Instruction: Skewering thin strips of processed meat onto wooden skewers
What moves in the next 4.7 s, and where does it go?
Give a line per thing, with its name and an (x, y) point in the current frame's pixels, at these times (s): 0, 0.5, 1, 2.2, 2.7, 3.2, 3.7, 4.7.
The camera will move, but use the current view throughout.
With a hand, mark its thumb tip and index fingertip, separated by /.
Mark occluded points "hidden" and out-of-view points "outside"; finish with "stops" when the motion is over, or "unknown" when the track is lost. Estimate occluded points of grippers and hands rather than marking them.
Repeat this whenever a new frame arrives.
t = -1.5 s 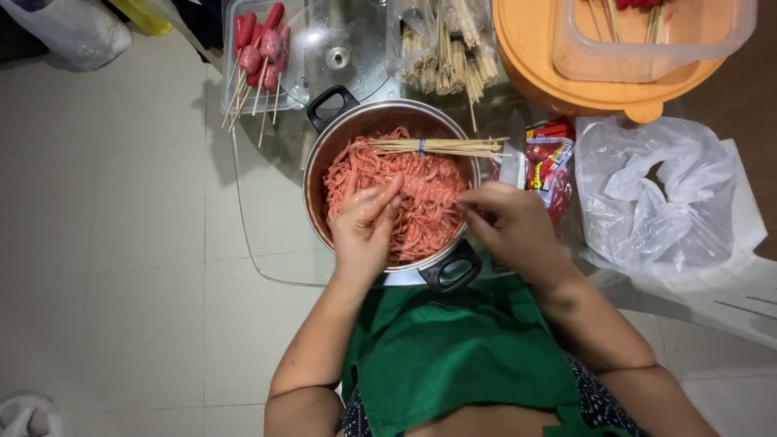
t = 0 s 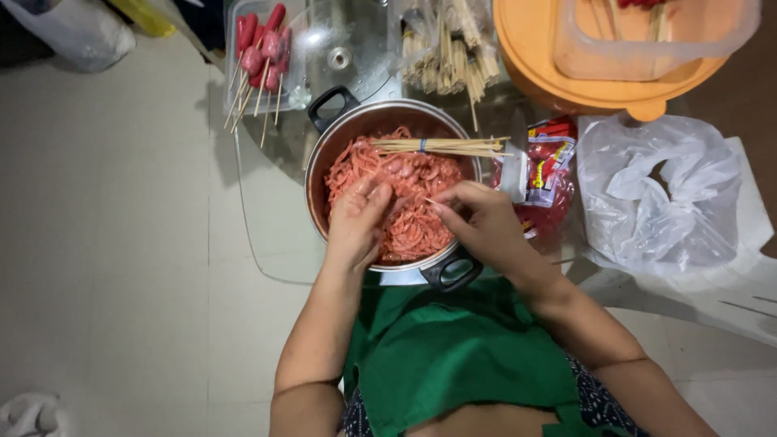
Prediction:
wooden skewer threaded with pink meat strips: (408, 193) (393, 192) (416, 190) (425, 188) (410, 179) (415, 185) stops
left hand: (393, 182)/(391, 165) (403, 181)/(393, 180) (387, 190)/(379, 182) (396, 192)/(398, 176) (380, 186)/(380, 178) (377, 188)/(389, 167) (378, 187)/(375, 175) (376, 186)/(378, 182)
right hand: (434, 208)/(434, 200) (424, 207)/(423, 205) (445, 200)/(444, 197) (454, 214)/(451, 203) (444, 196)/(444, 191) (451, 196)/(452, 191) (454, 203)/(451, 198) (456, 202)/(453, 196)

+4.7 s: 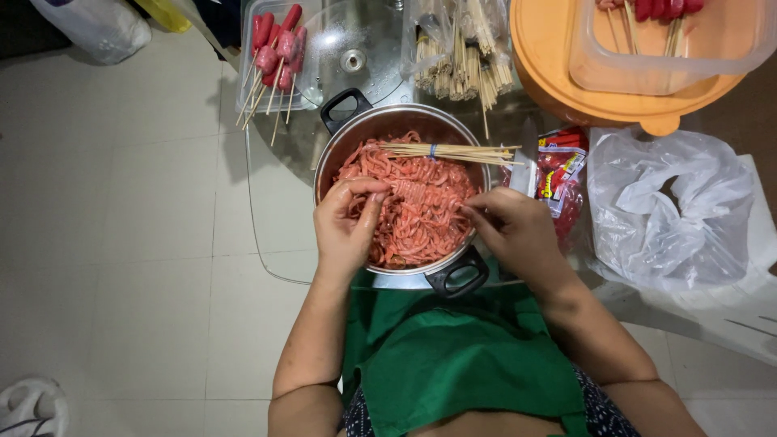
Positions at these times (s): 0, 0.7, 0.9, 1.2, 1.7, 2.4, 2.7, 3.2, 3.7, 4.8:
wooden skewer threaded with pink meat strips: (425, 195) (425, 202) (424, 202) (404, 178) stops
left hand: (383, 192)/(385, 188) (385, 195)/(386, 190) (386, 195)/(390, 192) (357, 168)/(369, 144) (365, 159)/(378, 143) (393, 167)/(385, 141) (406, 172)/(387, 136) (361, 160)/(374, 140) (387, 168)/(385, 143) (356, 159)/(374, 141)
right hand: (462, 211)/(460, 205) (465, 217)/(461, 211) (465, 219)/(461, 212) (438, 196)/(436, 191) (433, 197)/(431, 191) (433, 194)/(431, 190) (432, 195)/(429, 191) (437, 193)/(438, 189) (442, 193)/(441, 192) (437, 196)/(434, 193)

